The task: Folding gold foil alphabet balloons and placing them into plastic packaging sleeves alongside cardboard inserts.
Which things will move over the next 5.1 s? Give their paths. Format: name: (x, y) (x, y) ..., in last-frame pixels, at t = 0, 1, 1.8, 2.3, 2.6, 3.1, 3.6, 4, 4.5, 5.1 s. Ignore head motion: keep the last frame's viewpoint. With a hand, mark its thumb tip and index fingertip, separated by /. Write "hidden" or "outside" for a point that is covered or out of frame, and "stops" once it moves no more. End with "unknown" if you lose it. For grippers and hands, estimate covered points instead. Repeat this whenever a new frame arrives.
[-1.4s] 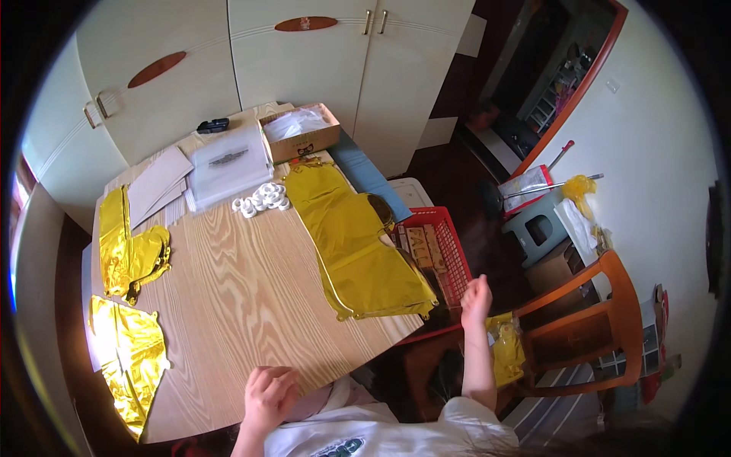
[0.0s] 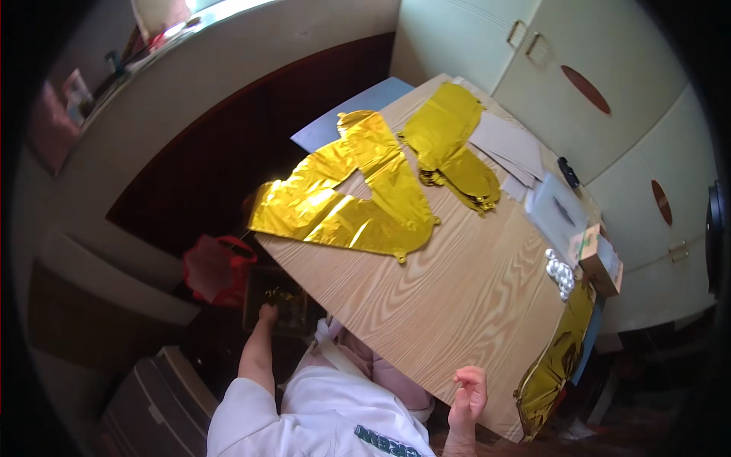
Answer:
gold foil number 4 balloon: (354, 208) (354, 203) (286, 116) (279, 103) (232, 70) (209, 52) (412, 56) (491, 337) (491, 300) (486, 297)
left hand: (277, 302)/(274, 304) (291, 230)/(289, 209) (249, 74)/(245, 78) (242, 46)/(236, 50) (184, 23)/(174, 36) outside (364, 63)/(354, 53) (525, 231)/(492, 221) (484, 200)/(474, 202) (436, 247)/(461, 220)
right hand: (455, 389)/(457, 375) (402, 223)/(407, 221) (388, 238)/(404, 208) (386, 239)/(403, 207) unknown

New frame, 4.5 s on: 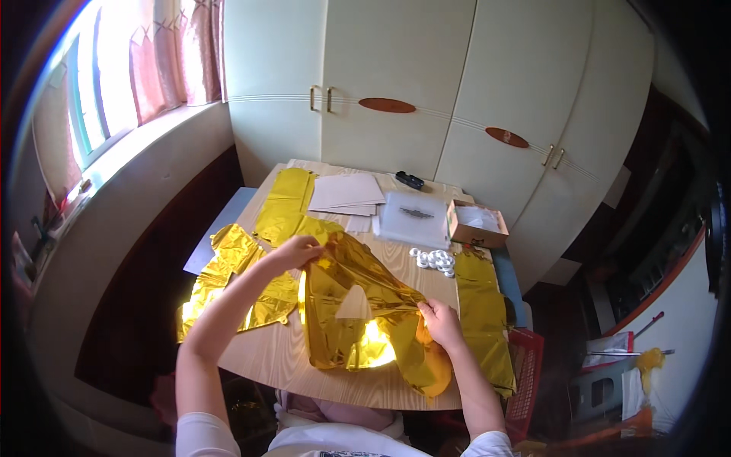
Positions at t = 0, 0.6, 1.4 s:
left hand: (323, 248)/(320, 254) (302, 299)/(316, 271) (296, 319)/(298, 293)

